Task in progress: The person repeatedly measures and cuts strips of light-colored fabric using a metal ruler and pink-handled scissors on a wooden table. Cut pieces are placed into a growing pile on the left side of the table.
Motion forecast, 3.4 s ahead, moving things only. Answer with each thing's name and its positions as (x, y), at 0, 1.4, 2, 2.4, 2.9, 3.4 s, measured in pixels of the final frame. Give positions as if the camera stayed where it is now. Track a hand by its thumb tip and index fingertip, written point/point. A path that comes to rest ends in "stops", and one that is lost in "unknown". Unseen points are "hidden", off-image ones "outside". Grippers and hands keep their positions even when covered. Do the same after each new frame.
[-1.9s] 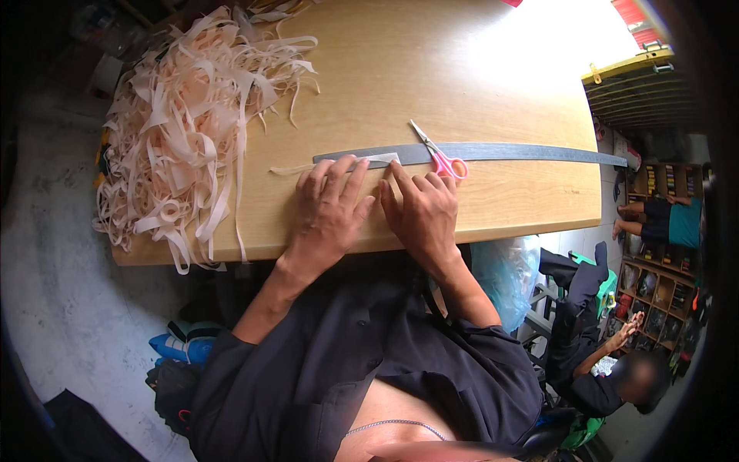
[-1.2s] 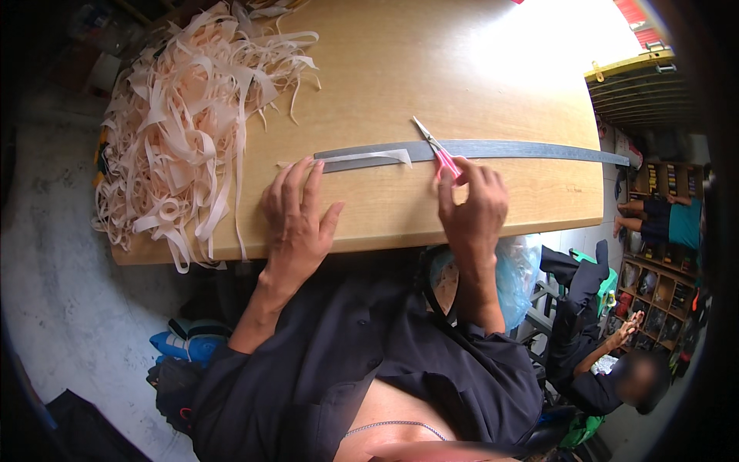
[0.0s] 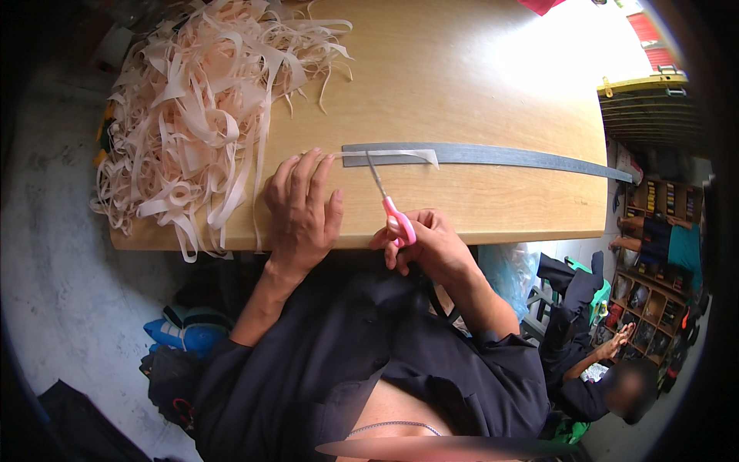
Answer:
pink-handled scissors: (390, 208) (368, 196) (371, 199) (453, 177) (505, 175) (506, 173)
short pale fabric strip: (387, 152) hidden (389, 154) (389, 153) (401, 152) (411, 159)
right hand: (390, 216)/(378, 241) (377, 182)/(366, 223) (373, 194)/(372, 232) (442, 178)/(437, 196) (502, 189)/(511, 189) (461, 184)/(473, 168)

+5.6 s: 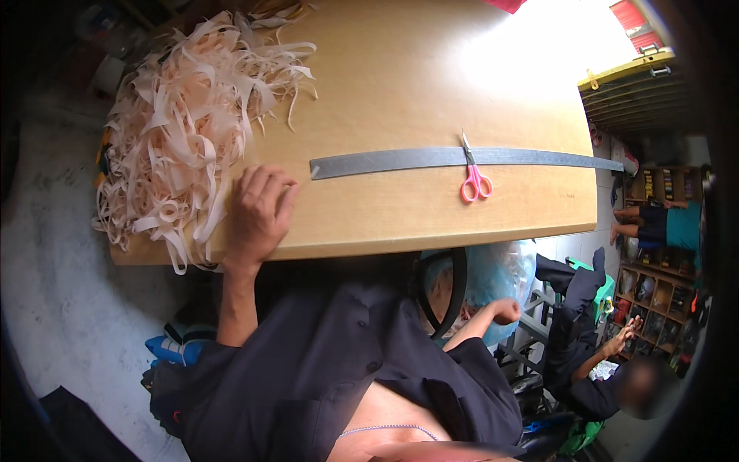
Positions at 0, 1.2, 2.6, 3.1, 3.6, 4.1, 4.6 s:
long pale fabric strip: hidden (273, 187) (332, 151) (319, 150) (311, 166) (322, 166) (321, 173)
left hand: (293, 187)/(288, 183) (252, 178)/(255, 163) (304, 170)/(296, 167) (293, 172)/(289, 167) (279, 182)/(275, 173) (365, 205)/(365, 164) (302, 206)/(300, 175)
right hand: (511, 306)/(508, 307) (499, 284)/(494, 289) (554, 250)/(558, 250) (377, 136)/(386, 129) (376, 155)/(390, 158) stops

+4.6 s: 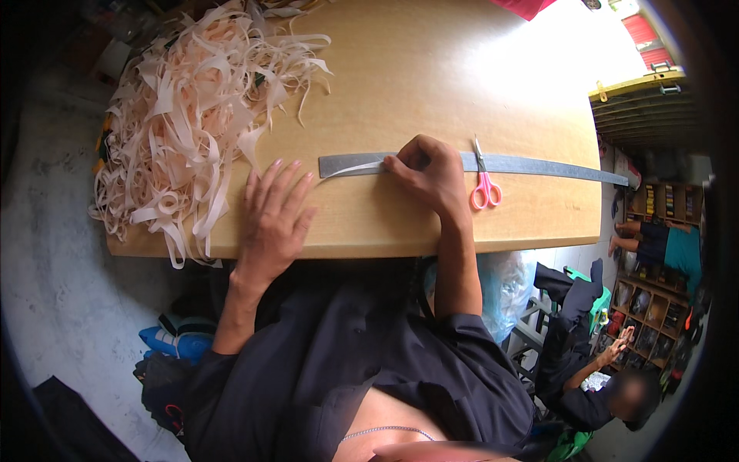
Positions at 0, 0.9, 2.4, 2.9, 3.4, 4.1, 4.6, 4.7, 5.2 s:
left hand: (307, 208)/(307, 176) (267, 185)/(276, 173) (352, 215)/(328, 164) (383, 211)/(375, 163) (388, 213)/(390, 170) (400, 211)/(404, 168) (400, 208)/(404, 168) (400, 209)/(404, 169) (399, 209)/(398, 168)
right hand: (389, 160)/(403, 162) (387, 162)/(399, 158) (384, 162)/(396, 163) (396, 147)/(396, 165) (490, 162)/(485, 168) (486, 189)/(496, 184) (418, 183)/(419, 165) (416, 183)/(417, 165) (414, 185)/(410, 166)

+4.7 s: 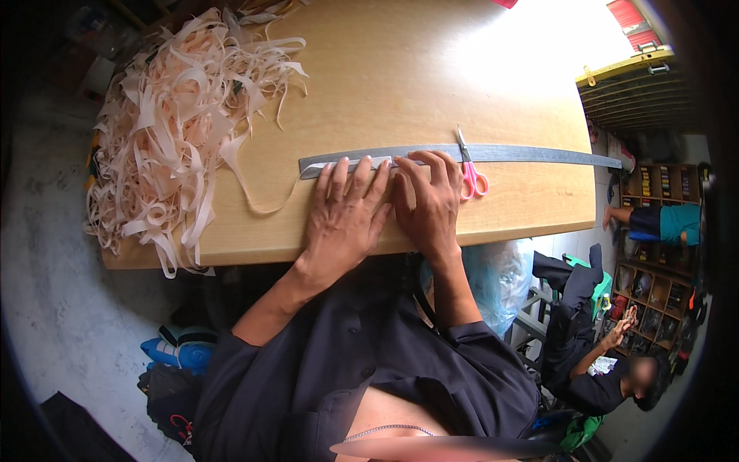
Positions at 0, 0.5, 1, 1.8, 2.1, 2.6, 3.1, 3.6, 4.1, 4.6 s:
pink-handled scissors: (469, 169) (469, 169) (469, 169) (472, 168) (472, 164) (381, 217) (318, 219) (411, 175) (429, 154) (457, 113)
long pale fabric strip: (309, 167) (310, 167) (316, 168) (321, 164) (320, 165) (319, 168) (308, 180) (232, 162) stops
short pale fabric piece with flared end: hidden hidden hidden hidden hidden hidden hidden (343, 182) (343, 182) (374, 178)
left hand: (385, 205)/(387, 166) (385, 206)/(381, 164) (294, 182)/(292, 165) (300, 172)/(294, 168) (300, 173)/(296, 170) (302, 175)/(297, 169) (302, 183)/(296, 175) (286, 172)/(281, 166) (292, 174)/(293, 163) (288, 176)/(292, 163)
right hand: (400, 178)/(399, 160) (399, 181)/(392, 161) (399, 181)/(393, 162) (478, 185)/(486, 182) (484, 178)/(490, 173) (376, 231)/(361, 248) (327, 214)/(331, 257) (409, 185)/(411, 176) (445, 167)/(450, 159) (400, 196)/(404, 192)

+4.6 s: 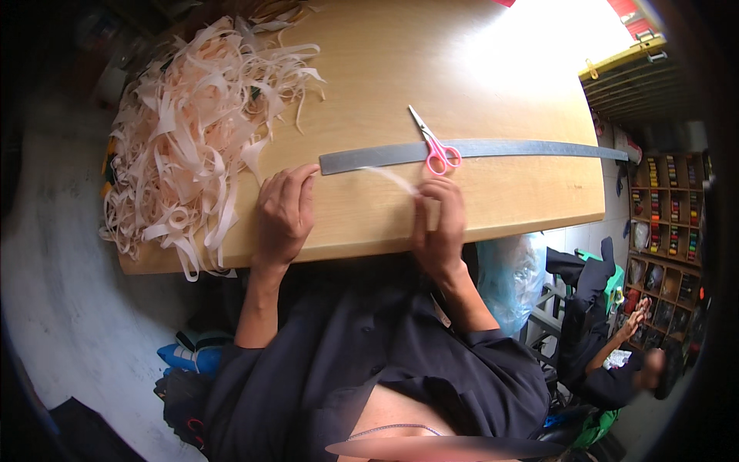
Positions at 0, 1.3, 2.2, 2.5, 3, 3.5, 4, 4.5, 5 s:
long pale fabric strip: (255, 170) (276, 179) (292, 179) (358, 193) (351, 160) (340, 155) (366, 165) (349, 166) (366, 166)
left hand: (308, 178)/(312, 165) (343, 192)/(337, 177) (358, 191)/(352, 176) (341, 199)/(342, 187) (274, 172)/(269, 163) (268, 169)/(266, 159) (351, 194)/(354, 163) (382, 202)/(381, 164) (365, 189)/(360, 153)
right hand: (417, 194)/(421, 190) (550, 223)/(556, 225) (367, 199)/(368, 185) (384, 181)/(386, 178) (446, 144)/(444, 147) (415, 147)/(418, 145) (408, 153)/(412, 150) (426, 154)/(429, 147) (407, 164)/(410, 151)

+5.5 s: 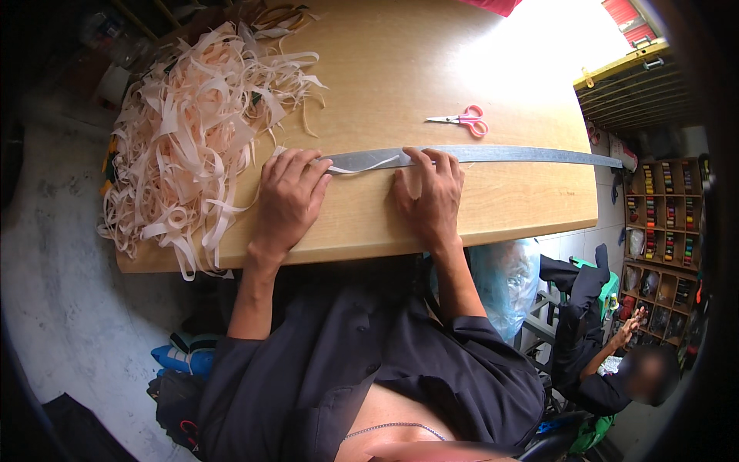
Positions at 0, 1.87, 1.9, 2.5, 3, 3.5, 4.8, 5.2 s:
pink-handled scissors: (462, 120) (462, 120) (462, 120) (462, 120) (462, 120) (462, 120) (461, 100) (356, 209)
left hand: (327, 179)/(328, 160) (384, 197)/(385, 167) (384, 198)/(384, 167) (384, 194)/(385, 162) (310, 176)/(308, 166) stops
right hand: (403, 172)/(405, 153) (429, 164)/(434, 159) (426, 165)/(431, 160) (406, 172)/(405, 161) (406, 172)/(404, 161) (407, 172)/(405, 162) (475, 114)/(476, 105) (365, 223)/(351, 236)

